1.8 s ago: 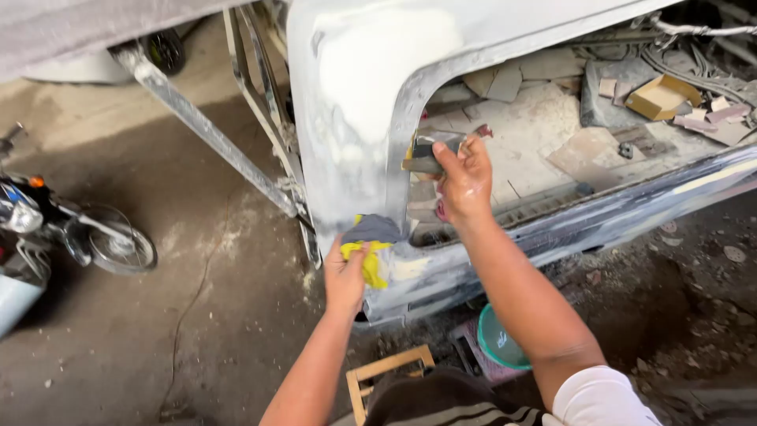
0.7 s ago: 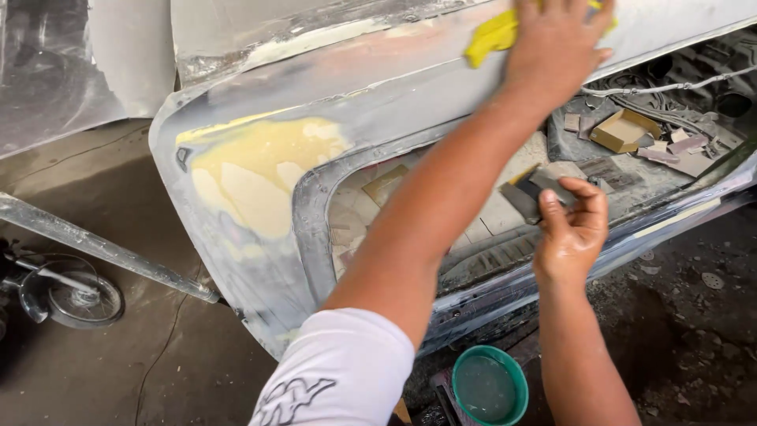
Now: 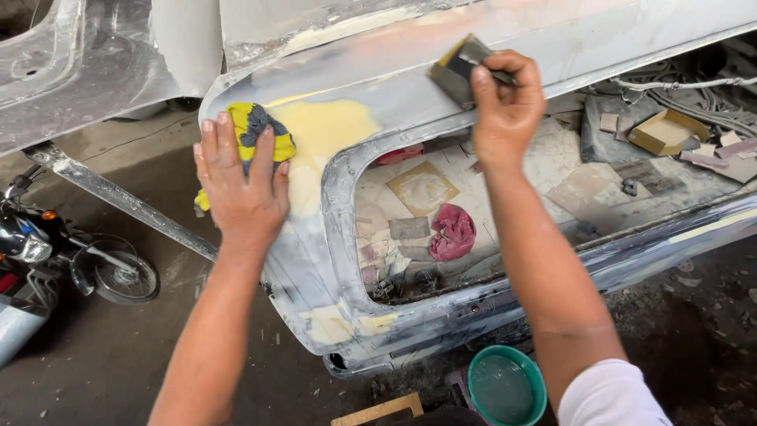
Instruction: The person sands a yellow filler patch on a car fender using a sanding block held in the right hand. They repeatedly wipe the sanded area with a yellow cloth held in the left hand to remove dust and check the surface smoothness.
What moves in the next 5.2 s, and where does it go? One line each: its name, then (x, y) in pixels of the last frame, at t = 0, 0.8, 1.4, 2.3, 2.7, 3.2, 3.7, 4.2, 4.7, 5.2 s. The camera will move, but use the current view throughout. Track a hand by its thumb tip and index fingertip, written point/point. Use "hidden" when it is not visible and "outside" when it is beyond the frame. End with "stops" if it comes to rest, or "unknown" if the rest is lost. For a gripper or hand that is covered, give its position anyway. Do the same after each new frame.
yellow and gray cloth: (255, 136) (287, 111) (284, 109) (278, 119) (280, 117) (279, 115) (276, 118) (239, 143) (224, 165) (227, 183)
sanding block with dark sandpaper: (466, 71) (485, 44) (472, 33) (355, 64) (393, 34) (406, 42) (365, 46) (394, 75) (280, 150) (290, 80)
left hand: (287, 163)/(273, 131) (308, 138)/(300, 102) (304, 141)/(294, 104) (303, 144)/(287, 108) (304, 141)/(289, 107) (300, 141)/(289, 108) (300, 146)/(283, 106) (268, 160)/(239, 132) (252, 175)/(213, 155) (254, 189)/(218, 169)
right hand: (480, 72)/(494, 66) (497, 39)/(503, 30) (465, 64)/(471, 30) (357, 83)/(357, 62) (393, 49)/(390, 34) (418, 52)/(423, 32) (365, 67)/(365, 46) (387, 101)/(391, 77) (301, 152)/(292, 142) (281, 126)/(273, 108)

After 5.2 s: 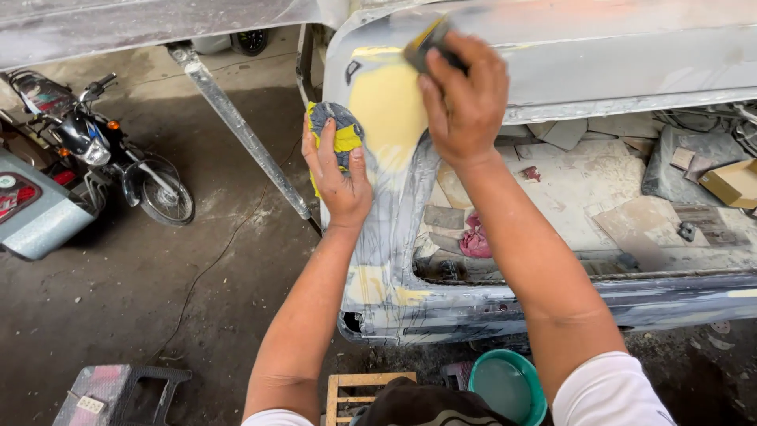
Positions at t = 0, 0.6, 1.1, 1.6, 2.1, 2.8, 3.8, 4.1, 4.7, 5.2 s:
yellow and gray cloth: (334, 136) (371, 186) (383, 193) (367, 195) (381, 181) (393, 182) (383, 171) (388, 163) stops
sanding block with dark sandpaper: (433, 47) (380, 59) (360, 94) (335, 127) (354, 62) (344, 64) (341, 58) (453, 52) (384, 50) (369, 57)
left hand: (355, 147)/(330, 121) (387, 201)/(388, 182) (407, 215)/(422, 201) (410, 213)/(426, 198) (421, 199)/(435, 186) (412, 204)/(425, 183) (401, 185)/(409, 165) (400, 185)/(408, 167) (403, 185)/(409, 167) (406, 187)/(412, 167)
right hand: (408, 91)/(409, 72) (370, 102)/(365, 84) (377, 122)/(363, 106) (353, 131)/(343, 120) (363, 91)/(359, 62) (354, 93)/(348, 68) (361, 92)/(356, 62) (444, 86)/(444, 58) (392, 82)/(390, 52) (382, 85)/(378, 55)

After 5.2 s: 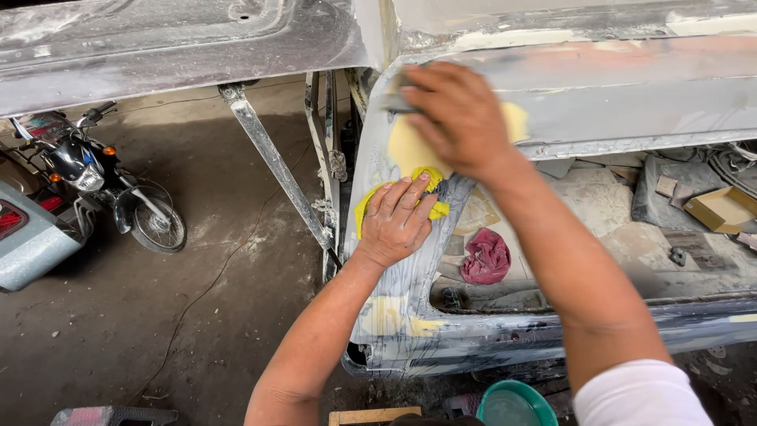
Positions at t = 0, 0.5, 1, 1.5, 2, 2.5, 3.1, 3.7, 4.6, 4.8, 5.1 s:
yellow and gray cloth: (410, 189) (416, 189) (414, 188) (405, 205) (412, 196) stops
sanding block with dark sandpaper: (402, 93) (429, 90) (425, 88) (376, 109) (383, 94) (393, 93) (410, 94) (502, 80) (410, 99) (490, 87) (409, 103)
right hand: (412, 119)/(411, 92) (442, 119)/(441, 95) (434, 113)/(435, 91) (383, 136)/(380, 113) (396, 119)/(387, 90) (404, 120)/(395, 92) (408, 123)/(413, 95) (484, 106)/(494, 85) (405, 130)/(404, 107) (474, 115)/(481, 93) (407, 129)/(407, 106)

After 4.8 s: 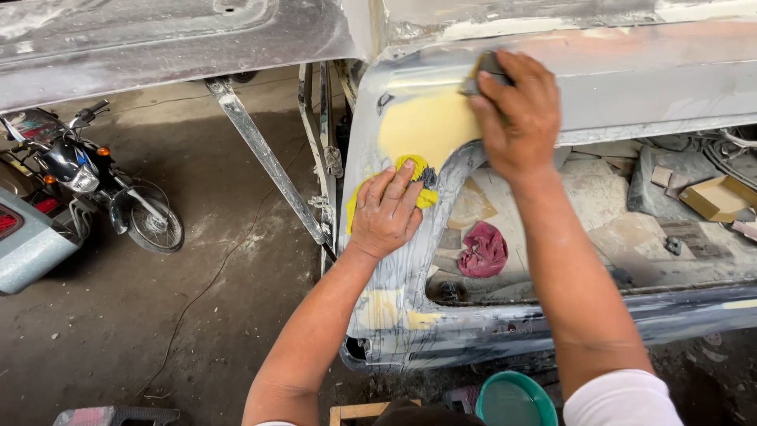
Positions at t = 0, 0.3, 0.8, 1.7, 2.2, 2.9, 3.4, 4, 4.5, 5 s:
yellow and gray cloth: (405, 180) (406, 184) (405, 186) (395, 193) (414, 178) (402, 159) (391, 119) (383, 122) (387, 149) (399, 143)
sanding block with dark sandpaper: (486, 76) (405, 92) (385, 93) (396, 118) (466, 82) (481, 109) (486, 131) (456, 132) (461, 104) (570, 87)
left hand: (414, 203)/(417, 182) (414, 204)/(420, 184) (416, 207)/(422, 186) (418, 208)/(421, 186) (419, 198)/(428, 176) (411, 176)/(408, 154) (405, 134)/(397, 109) (401, 135)/(385, 111) (399, 171)/(389, 144) (409, 162)/(403, 138)
right hand: (470, 105)/(478, 82) (403, 119)/(404, 96) (388, 117)/(389, 93) (399, 137)/(399, 121) (460, 108)/(464, 85) (469, 126)/(480, 112) (472, 148)/(484, 129) (466, 137)/(484, 118) (458, 122)/(464, 105) (550, 94)/(567, 85)

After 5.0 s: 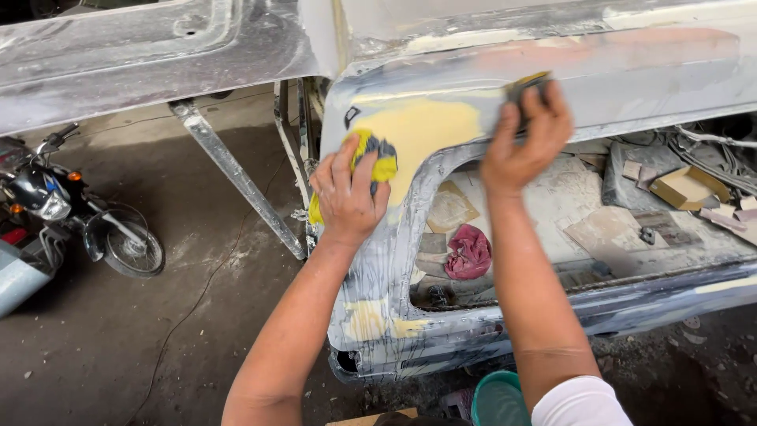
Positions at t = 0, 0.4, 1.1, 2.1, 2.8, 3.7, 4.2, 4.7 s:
yellow and gray cloth: (369, 160) (374, 135) (374, 137) (376, 150) (368, 160) (378, 162) stops
sanding block with dark sandpaper: (529, 95) (419, 141) (423, 125) (464, 70) (365, 99) (467, 80) (505, 80) (487, 90)
left hand: (380, 178)/(372, 155) (392, 155)/(378, 128) (392, 159)/(379, 131) (389, 168)/(378, 145) (393, 174)/(383, 151) (390, 178)/(383, 156) stops
right hand: (510, 103)/(525, 93) (427, 149)/(431, 136) (430, 129)/(434, 111) (448, 91)/(454, 72) (376, 118)/(377, 96) (460, 97)/(467, 80) (494, 101)/(502, 83) (487, 113)/(492, 91)

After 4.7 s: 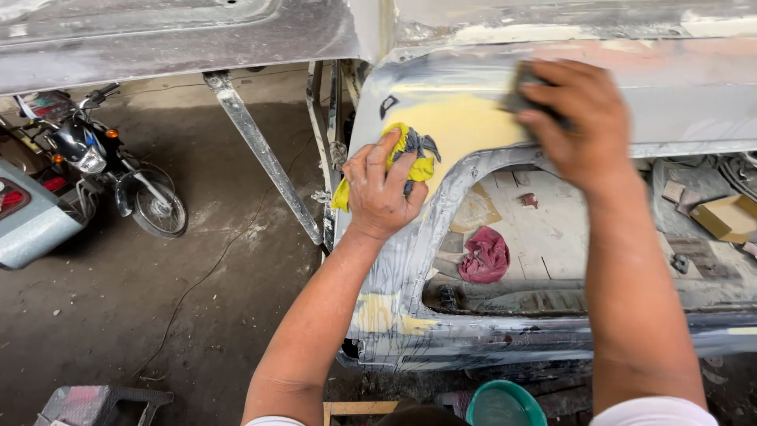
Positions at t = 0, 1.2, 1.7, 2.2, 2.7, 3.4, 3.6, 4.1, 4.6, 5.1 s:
yellow and gray cloth: (402, 156) (405, 157) (403, 139) (576, 78) (554, 88) (496, 92) (487, 106) (494, 96) (644, 58) (628, 61)
sanding block with dark sandpaper: (528, 92) (559, 86) (519, 78) (661, 67) (652, 73) (531, 54) (528, 55) (431, 74) (458, 64) (446, 80)
left hand: (417, 177)/(412, 153) (417, 176)/(412, 152) (413, 161)/(404, 133) (569, 111)/(579, 59) (587, 108)/(588, 54) (523, 90)/(521, 39) (524, 87)/(533, 23) (434, 112)/(428, 84) (458, 104)/(461, 77) (444, 125)/(448, 96)
right hand: (524, 117)/(533, 94) (553, 109)/(563, 88) (511, 102)/(522, 78) (654, 95)/(668, 69) (640, 104)/(656, 70) (518, 84)/(538, 59) (518, 84)/(574, 35) (479, 112)/(510, 74) (674, 64)/(674, 46) (623, 65)/(629, 57)

